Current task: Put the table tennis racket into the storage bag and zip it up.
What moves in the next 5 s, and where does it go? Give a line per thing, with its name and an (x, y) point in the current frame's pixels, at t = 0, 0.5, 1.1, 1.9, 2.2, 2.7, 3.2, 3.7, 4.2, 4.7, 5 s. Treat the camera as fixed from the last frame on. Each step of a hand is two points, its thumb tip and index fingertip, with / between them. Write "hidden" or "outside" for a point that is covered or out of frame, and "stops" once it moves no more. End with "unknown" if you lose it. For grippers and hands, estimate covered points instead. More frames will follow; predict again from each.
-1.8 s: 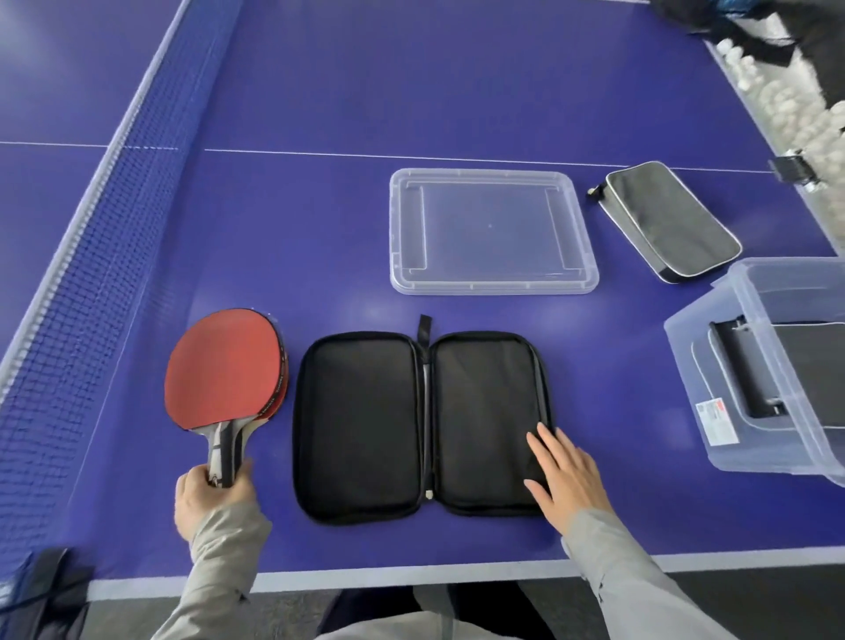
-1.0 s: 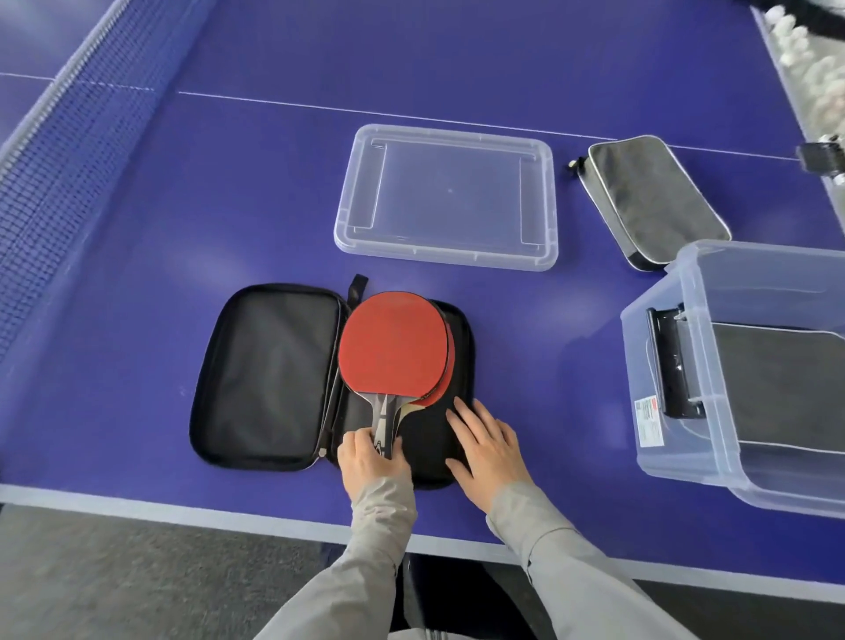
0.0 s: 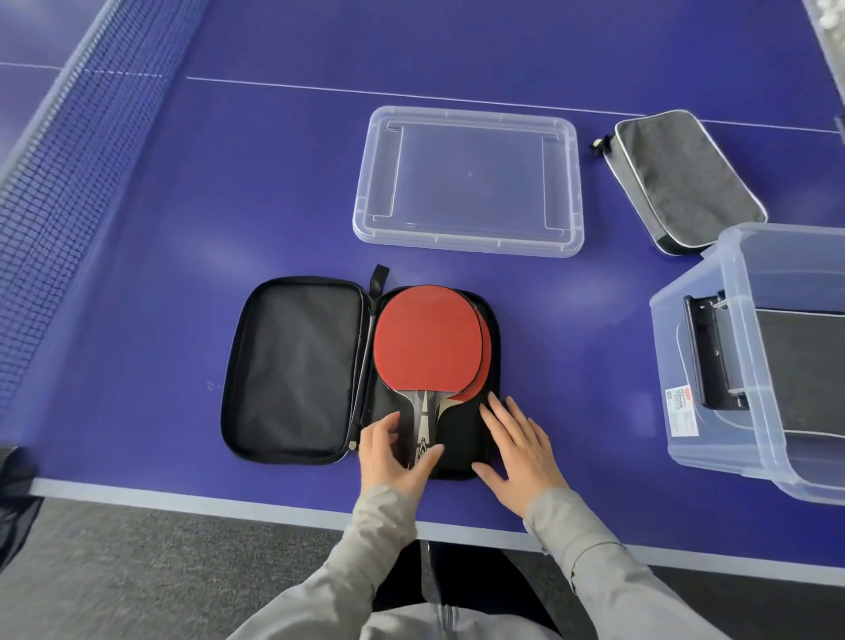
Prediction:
gray zippered racket bag: (360, 376) (360, 376) (374, 373) (434, 379) (435, 382) (447, 390) (456, 392) (434, 320) (411, 315) (422, 325) (426, 318)
left hand: (438, 448)/(400, 415) (246, 415)/(216, 419) (292, 460)/(278, 401) (385, 407)/(355, 375) (394, 369)/(374, 367) (424, 382)/(401, 372) (432, 370)/(410, 361) (407, 312)/(378, 323) (392, 315)/(361, 332) (397, 325)/(367, 337) (404, 323)/(370, 331)
right hand: (474, 458)/(483, 401) (476, 463)/(489, 409) (472, 461)/(485, 406) (479, 403)/(503, 386) (482, 407)/(508, 377) (500, 410)/(506, 383) (517, 406)/(534, 377) (430, 433)/(468, 430) (465, 425)/(460, 429) (523, 412)/(528, 415) (542, 396)/(548, 399)

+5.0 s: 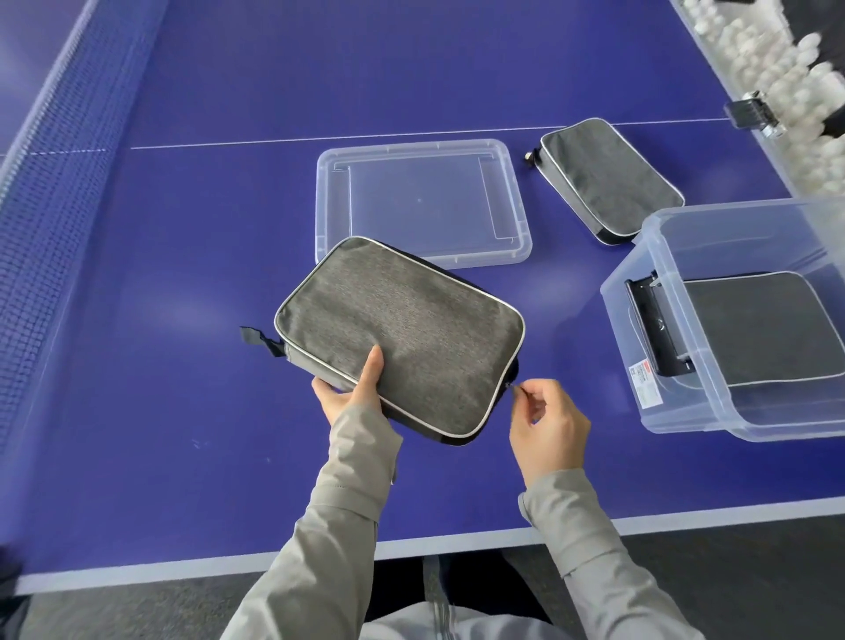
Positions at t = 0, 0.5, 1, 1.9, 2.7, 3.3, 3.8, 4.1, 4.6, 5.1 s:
gray zippered racket bag: (400, 339) (402, 364) (415, 377) (357, 407) (284, 339) (331, 315) (444, 373) (607, 431) outside outside
left hand: (378, 347)/(347, 361) (375, 371)/(347, 378) (384, 386)/(354, 355) (351, 405)/(350, 340) (246, 344)/(225, 335) (280, 339)/(290, 340) (346, 346)/(346, 312) (477, 419)/(460, 355) (715, 430)/(670, 363) (815, 299)/(763, 243)
right hand: (517, 392)/(523, 394) (534, 351)/(535, 352) (503, 340)/(503, 335) (434, 305)/(433, 300) (389, 334)/(420, 304) (388, 338)/(425, 324) (556, 394)/(568, 360) (770, 445)/(768, 409) outside outside

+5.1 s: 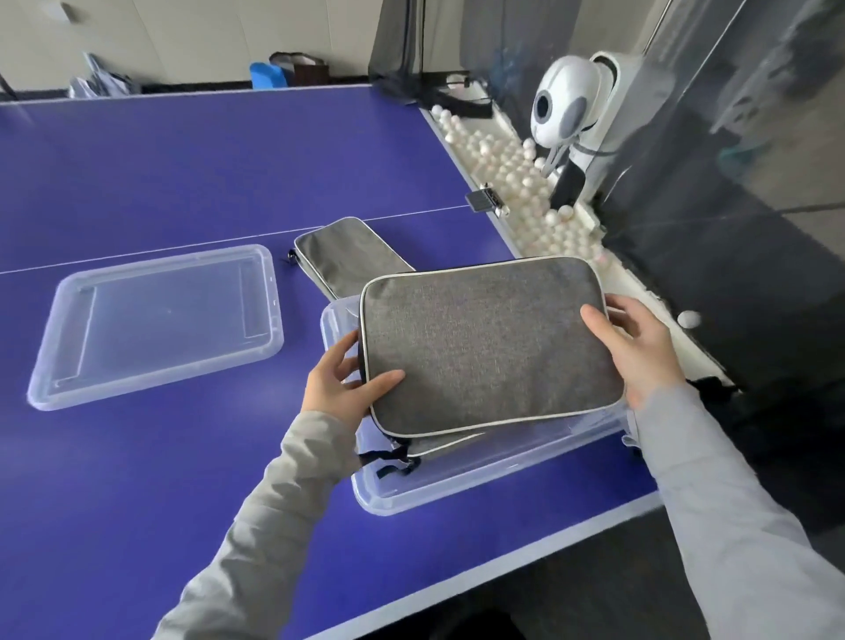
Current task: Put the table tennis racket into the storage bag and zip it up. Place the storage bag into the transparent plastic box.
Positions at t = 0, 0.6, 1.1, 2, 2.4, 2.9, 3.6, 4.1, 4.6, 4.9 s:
gray zippered racket bag: (487, 347) (462, 365) (461, 379) (468, 375) (459, 382) (459, 382) hidden hidden hidden hidden
left hand: (397, 373)/(363, 329) (419, 391)/(378, 368) (428, 402)/(381, 382) (436, 385)/(371, 378) (407, 387)/(351, 352) outside outside outside outside unknown
right hand: (584, 305)/(592, 295) (513, 359)/(520, 321) (509, 377)/(519, 338) (503, 359)/(524, 325) (440, 357)/(442, 317) outside outside outside outside outside

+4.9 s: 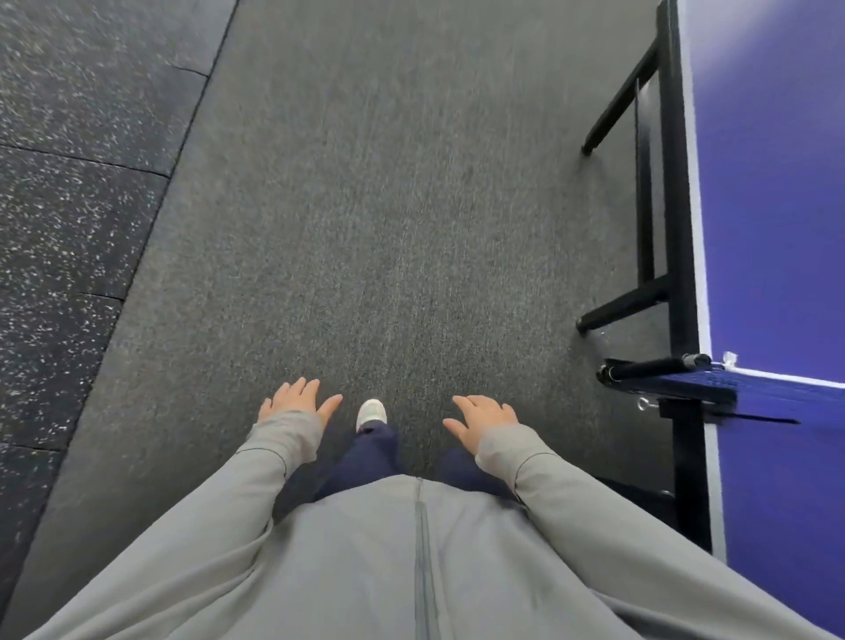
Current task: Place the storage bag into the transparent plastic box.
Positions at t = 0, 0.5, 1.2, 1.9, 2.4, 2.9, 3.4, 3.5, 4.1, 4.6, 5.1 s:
left hand: (335, 396)/(312, 377) (359, 306)/(337, 295) (454, 148)/(437, 142) (458, 7)/(442, 9) outside outside outside outside outside outside outside
right hand: (446, 417)/(456, 394) (459, 322)/(468, 310) (552, 209)/(560, 216) (543, 27)/(548, 38) outside outside outside outside outside outside outside

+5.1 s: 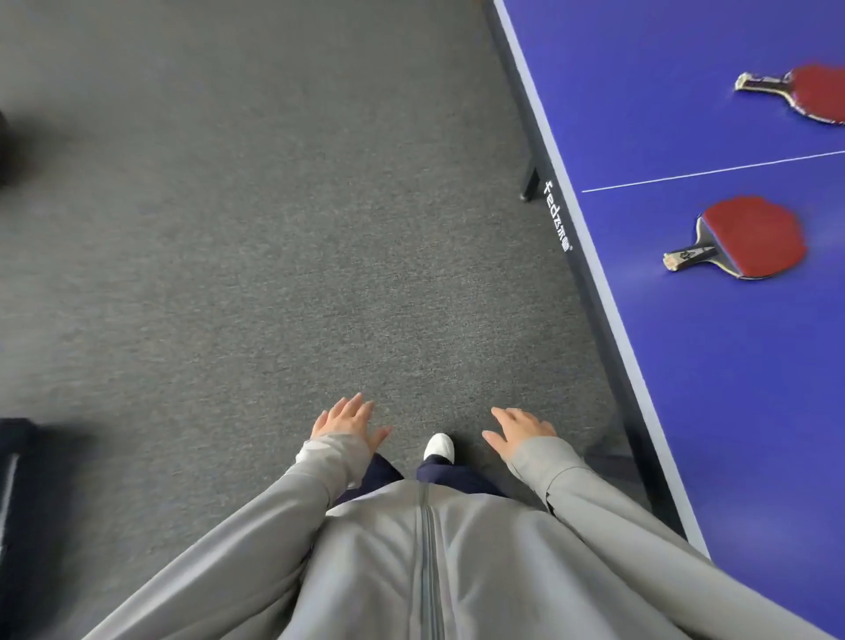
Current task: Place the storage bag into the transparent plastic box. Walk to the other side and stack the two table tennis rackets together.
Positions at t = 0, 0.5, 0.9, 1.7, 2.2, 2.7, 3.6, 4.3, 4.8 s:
red racket with gray throat band: (743, 240) (743, 240) (743, 240) (739, 241) (752, 218) (777, 193) (717, 180) (686, 134) (679, 117)
red table tennis racket: (815, 92) (815, 92) (815, 92) (815, 92) (815, 92) (821, 88) (678, 117) (658, 119) hidden
left hand: (387, 420)/(370, 393) (440, 288)/(432, 267) (471, 179)/(472, 165) (592, 148)/(593, 134) (684, 96)/(687, 87) (766, 100)/(763, 90) (621, 147)/(618, 135) (599, 154)/(610, 159) (594, 152)/(612, 156)
right hand: (486, 428)/(494, 409) (500, 312)/(517, 299) (546, 230)/(570, 231) (672, 249)/(694, 277) (687, 228)/(686, 240) (691, 207)/(688, 206) (646, 197)/(644, 194) (639, 138)/(627, 162) (634, 123)/(624, 146)

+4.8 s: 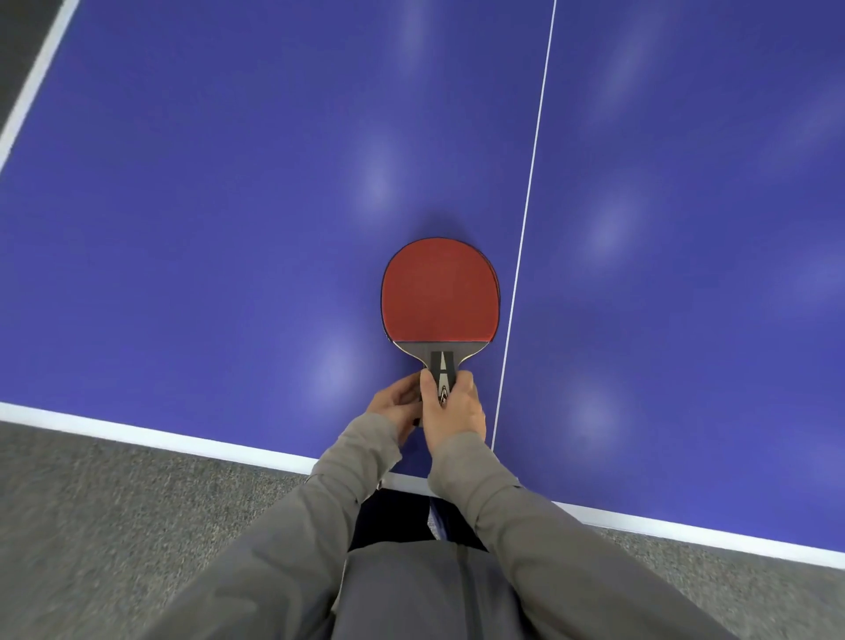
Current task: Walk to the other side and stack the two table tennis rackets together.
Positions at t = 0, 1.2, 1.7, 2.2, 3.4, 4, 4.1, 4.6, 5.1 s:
red racket with gray throat band: (441, 303) (440, 301) (631, 375) outside outside outside outside outside outside
red table tennis racket: hidden (450, 307) (602, 369) outside outside outside outside outside outside
left hand: (425, 414)/(430, 379) (438, 383)/(419, 372) (541, 443)/(528, 424) outside outside outside outside outside outside
right hand: (428, 369)/(443, 383) (507, 455)/(531, 413) (590, 540)/(627, 511) outside outside outside outside outside outside

